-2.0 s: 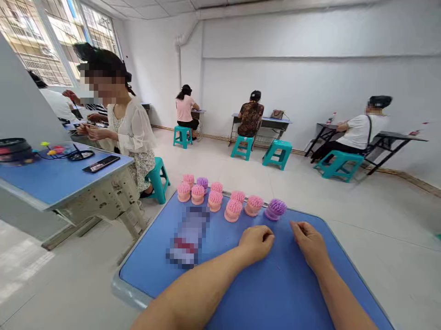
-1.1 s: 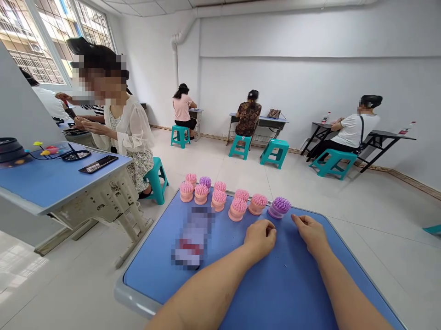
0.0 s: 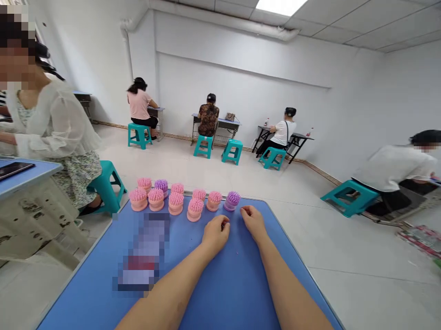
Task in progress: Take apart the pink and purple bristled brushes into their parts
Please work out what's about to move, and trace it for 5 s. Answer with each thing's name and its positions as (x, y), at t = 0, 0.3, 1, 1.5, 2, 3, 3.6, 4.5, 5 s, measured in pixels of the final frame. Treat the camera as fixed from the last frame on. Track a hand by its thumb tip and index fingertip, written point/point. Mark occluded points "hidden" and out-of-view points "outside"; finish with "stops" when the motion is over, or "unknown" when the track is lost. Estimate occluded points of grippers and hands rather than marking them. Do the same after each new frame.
purple bristled brush head: (232, 200) (232, 200) (233, 199) (234, 199) (234, 204) (236, 217) (239, 224) stops
left hand: (226, 224)/(230, 222) (223, 220)/(227, 219) (218, 214)/(219, 214) (219, 216)/(221, 216) (220, 219)/(221, 214) (231, 231)/(229, 215) (235, 231)/(229, 215) (235, 225)/(232, 221) (235, 225)/(231, 224)
right hand: (239, 206)/(240, 209) (239, 207)/(239, 207) (227, 205)/(241, 191) (227, 205)/(238, 193) (227, 210)/(234, 201) (233, 217)/(234, 209) (234, 217)/(234, 217) (233, 215)/(234, 221) (232, 216)/(235, 221)

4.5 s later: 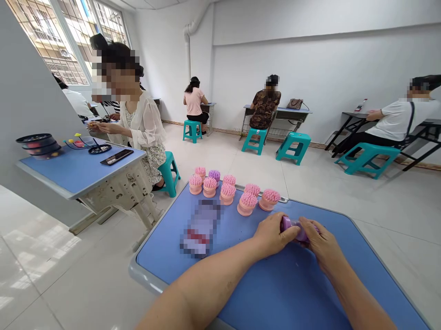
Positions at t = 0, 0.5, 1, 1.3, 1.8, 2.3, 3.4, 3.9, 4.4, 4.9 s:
purple bristled brush head: (302, 232) (302, 232) (306, 225) (307, 229) (308, 230) (308, 229) (340, 226) (352, 221) (348, 222) (359, 223)
clear plastic ring: (294, 227) (292, 226) (290, 219) (291, 221) (293, 223) (292, 222) (285, 215) (289, 219) (290, 220) (294, 228)
purple brush cap: (285, 225) (284, 224) (282, 220) (280, 218) (278, 215) (278, 214) hidden hidden hidden hidden
left hand: (298, 228)/(292, 223) (298, 228)/(291, 226) (284, 209)/(284, 221) (289, 212)/(285, 219) (291, 214)/(286, 219) (291, 214)/(285, 218) (282, 204)/(278, 215) (288, 209)/(283, 218) (288, 210)/(283, 217) (295, 218)/(291, 222)
right hand: (296, 217)/(296, 224) (296, 217)/(297, 225) (292, 222)/(294, 212) (308, 214)/(294, 213) (304, 218)/(293, 214) (302, 219)/(293, 217) (317, 221)/(324, 215) (340, 218)/(347, 225) (348, 217)/(352, 215) (297, 216)/(287, 220)

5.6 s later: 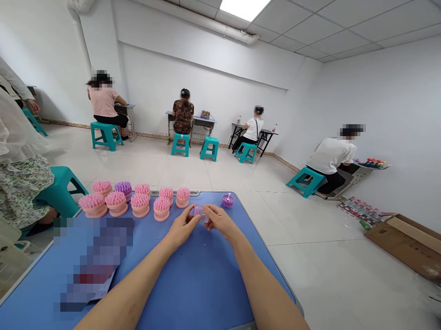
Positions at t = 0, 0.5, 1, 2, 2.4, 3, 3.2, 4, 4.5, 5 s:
clear plastic ring: (203, 214) (201, 218) (200, 215) (212, 202) stops
purple brush cap: (196, 211) (193, 215) (190, 219) (192, 212) (193, 212) (191, 215) (191, 215) (196, 207) stops
left hand: (200, 215)/(198, 206) (195, 210)/(193, 220) (189, 206)/(191, 221) (197, 212)/(196, 218) (198, 212)/(197, 216) (199, 221)/(192, 209) (197, 222)/(191, 206) (192, 223)/(195, 211) (194, 221)/(197, 227) (181, 216)/(181, 214)
right hand: (202, 206)/(199, 212) (201, 226)/(193, 210) (208, 218)/(195, 209) (209, 207)/(213, 194) (211, 208)/(213, 194) (197, 218)/(193, 222) (198, 217)/(193, 219) (200, 212)/(197, 214) (189, 202)/(189, 192) (178, 202)/(183, 186)

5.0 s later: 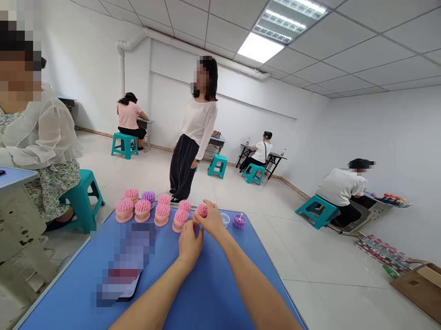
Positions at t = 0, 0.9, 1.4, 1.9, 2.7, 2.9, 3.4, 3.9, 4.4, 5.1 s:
pink bristled brush head: (201, 213) (228, 238) (227, 242) (224, 241) (224, 240) (228, 242) (245, 225) (248, 230) stops
left hand: (199, 228)/(199, 226) (221, 241)/(217, 227) (218, 236)/(216, 231) (212, 229)/(212, 238) (213, 228)/(211, 237) (211, 227)/(210, 237) (211, 225)/(208, 235) (212, 226)/(208, 236) (221, 236)/(216, 229) (222, 236)/(220, 232)
right hand: (197, 214)/(202, 200) (232, 225)/(224, 226) (227, 233)/(221, 234) (227, 231)/(218, 234) (221, 243)/(218, 226) (222, 247)/(219, 231) (244, 227)/(245, 223) (243, 230)/(249, 231) (235, 228)/(234, 228) (226, 247)/(222, 233)

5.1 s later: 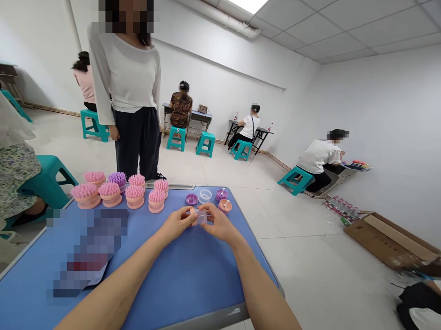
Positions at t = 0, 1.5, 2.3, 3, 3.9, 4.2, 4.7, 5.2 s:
clear plastic ring: (202, 216) (207, 209) stops
pink brush cap: (194, 216) (187, 211) (188, 214) stops
pink bristled brush head: (156, 200) (156, 200) (156, 200) (156, 200) (157, 201) (157, 202) (169, 201) (202, 215)
left hand: (198, 214)/(198, 210) (193, 209)/(188, 204) (193, 220)/(190, 209) (189, 220)/(187, 210) (161, 207)/(146, 194) (161, 210)/(148, 197) (172, 209)/(165, 198) (192, 225)/(197, 207)
right hand: (202, 224)/(198, 211) (204, 214)/(207, 206) (207, 214)/(214, 202) (202, 214)/(200, 217) (202, 214)/(198, 218) (200, 217)/(198, 219) (199, 215)/(197, 214) (203, 210)/(197, 208)

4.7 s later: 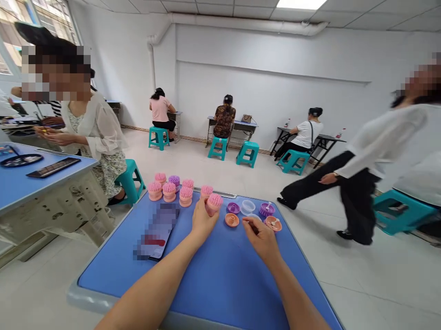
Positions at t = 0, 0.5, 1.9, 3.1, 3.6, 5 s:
pink bristled brush head: (214, 203) (246, 222) (250, 230) (255, 227) (295, 226) (287, 234)
clear ring with pink cap: hidden (235, 225) (237, 226) (224, 218) (222, 212) (259, 242)
left hand: (216, 211)/(210, 199) (235, 230)/(242, 213) (237, 220)/(238, 219) (224, 205)/(225, 223) (222, 201)/(222, 213) (259, 258)/(261, 235)
right hand: (243, 221)/(241, 221) (248, 216)/(241, 215) (241, 239)/(239, 213) (253, 234)/(247, 212) (289, 221)/(297, 217) (265, 233)/(257, 236)

